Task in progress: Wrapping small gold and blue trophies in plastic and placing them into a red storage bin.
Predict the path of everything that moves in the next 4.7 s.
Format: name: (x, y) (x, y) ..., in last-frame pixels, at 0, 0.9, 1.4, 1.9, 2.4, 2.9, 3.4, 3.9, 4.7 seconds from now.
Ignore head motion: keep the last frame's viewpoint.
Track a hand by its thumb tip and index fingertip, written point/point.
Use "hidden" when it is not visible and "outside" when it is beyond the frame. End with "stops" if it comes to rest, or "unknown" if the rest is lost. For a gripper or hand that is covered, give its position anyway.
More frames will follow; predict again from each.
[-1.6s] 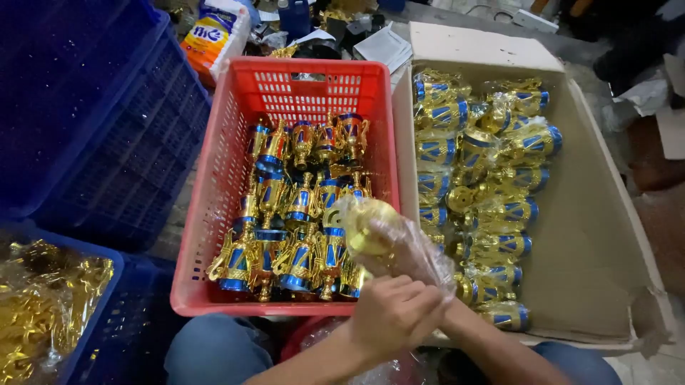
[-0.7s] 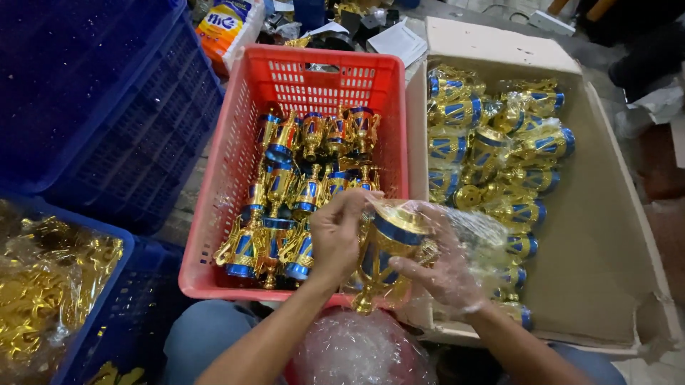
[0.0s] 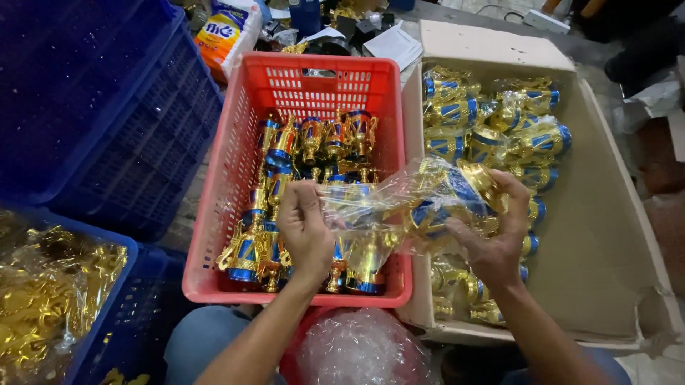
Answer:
gold and blue trophy: (444, 205) (436, 220) (429, 221) (425, 221) (431, 218) (433, 233) (435, 232) (485, 193) (498, 189)
clear plastic bag: (385, 209) (391, 226) (395, 232) (389, 234) (397, 241) (397, 273) (394, 276) (391, 300) (400, 318)
left hand: (303, 185)/(323, 201) (394, 238)/(408, 204) (389, 255)/(388, 253) (409, 249)/(401, 244) (398, 235)/(393, 240) (378, 236)/(386, 207) (388, 250)/(390, 228) (402, 269)/(394, 254) (408, 322)/(392, 303)
right hand: (450, 218)/(497, 170) (413, 245)/(445, 197) (416, 247)/(439, 201) (408, 249)/(431, 204) (421, 239)/(453, 185) (428, 259)/(443, 197) (438, 247)/(462, 187) (501, 199)/(532, 161) (511, 195)/(545, 163)

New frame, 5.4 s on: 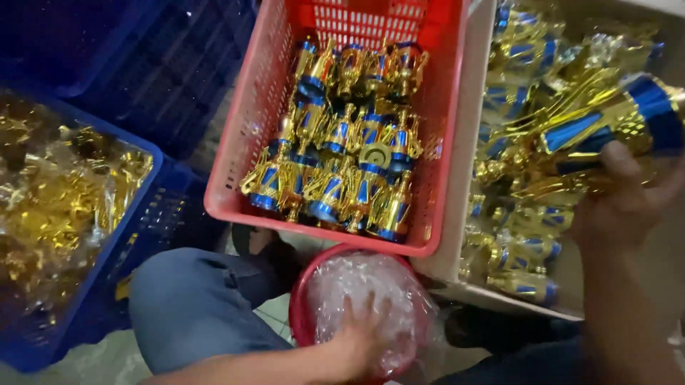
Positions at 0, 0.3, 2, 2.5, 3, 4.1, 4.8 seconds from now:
gold and blue trophy: (594, 130) (610, 139) (357, 91) (286, 107) stops
clear plastic bag: (380, 315) (357, 306) hidden hidden hidden hidden hidden
gold and blue trophy: hidden hidden hidden hidden hidden (499, 243) (510, 191)
clear plastic bag: hidden hidden hidden hidden hidden (500, 242) (514, 188)
left hand: (387, 370)/(408, 333) (343, 362)/(381, 312) unknown
right hand: (609, 151)/(673, 117) (621, 159)/outside (359, 77)/(372, 63) (270, 102)/(288, 82) (327, 116)/(331, 92) (500, 238)/(488, 236) (532, 191)/(529, 178)

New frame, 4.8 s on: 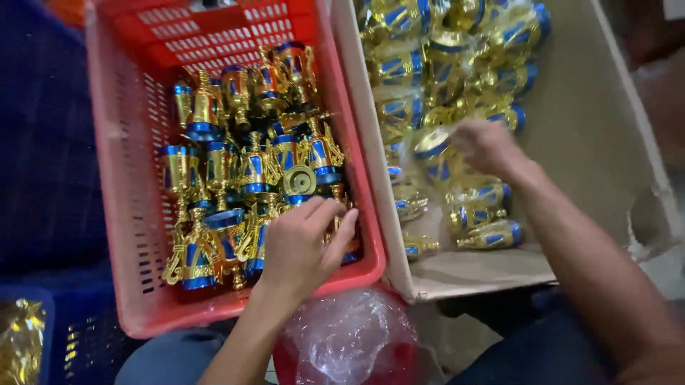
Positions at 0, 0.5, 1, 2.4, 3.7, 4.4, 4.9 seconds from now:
gold and blue trophy: (441, 163) (431, 209) (389, 239) (381, 248) (393, 239) (389, 237) (401, 239)
clear plastic bag: (443, 158) (430, 196) (384, 222) (384, 230) (395, 219) (405, 222) (426, 245)
left hand: (359, 218)/(347, 221) (399, 247)/(383, 209) (383, 232)/(373, 223) (375, 242)/(369, 232) (376, 223)/(362, 242) (400, 255)/(402, 257) (414, 266)/(408, 270)
right hand: (460, 156)/(453, 143) (477, 182)/(473, 179) (385, 233)/(384, 220) (402, 226)/(392, 216) (424, 190)/(418, 180) (398, 276)/(389, 238) (429, 280)/(426, 254)

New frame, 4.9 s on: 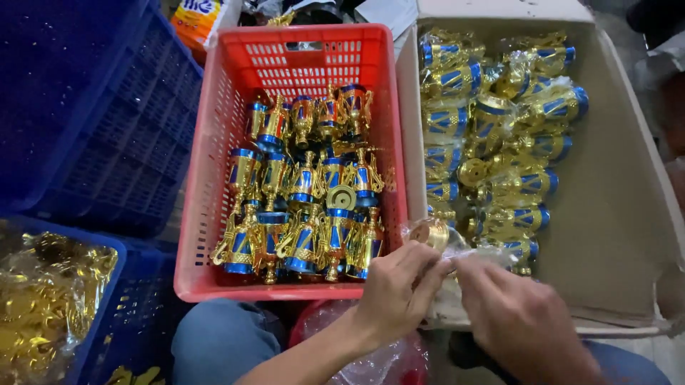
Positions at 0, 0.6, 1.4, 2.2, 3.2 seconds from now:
gold and blue trophy: (437, 246) (424, 234) (461, 220) (416, 246) (564, 175)
clear plastic bag: (458, 255) (468, 246) (513, 224) (456, 251) (405, 253)
left hand: (448, 264)/(440, 270) (468, 289)/(461, 295) (385, 221)/(382, 216) (379, 202)/(396, 211) (374, 256)/(376, 250)
right hand: (456, 290)/(456, 267) (441, 257)/(419, 230) (461, 246)/(495, 192) (409, 277)/(438, 215) (588, 192)/(621, 170)

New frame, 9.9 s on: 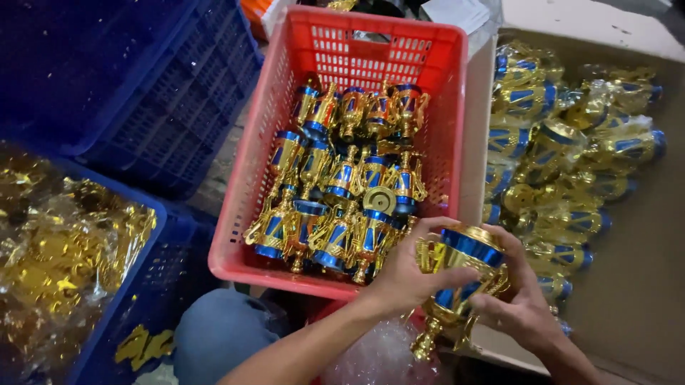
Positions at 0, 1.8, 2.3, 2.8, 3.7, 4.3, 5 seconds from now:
gold and blue trophy: (458, 276) (347, 157) (323, 173) (316, 167) stops
plastic-wrapped gold and blue trophy: (476, 306) (476, 306) (476, 306) (476, 306) (476, 306) (467, 294) (593, 208)
right hand: (471, 298)/(482, 229) (348, 168)/(336, 157) (359, 186)/(307, 195) (346, 191)/(302, 188) (548, 303)/(535, 291) (474, 309)/(459, 300) (594, 224)/(594, 219)

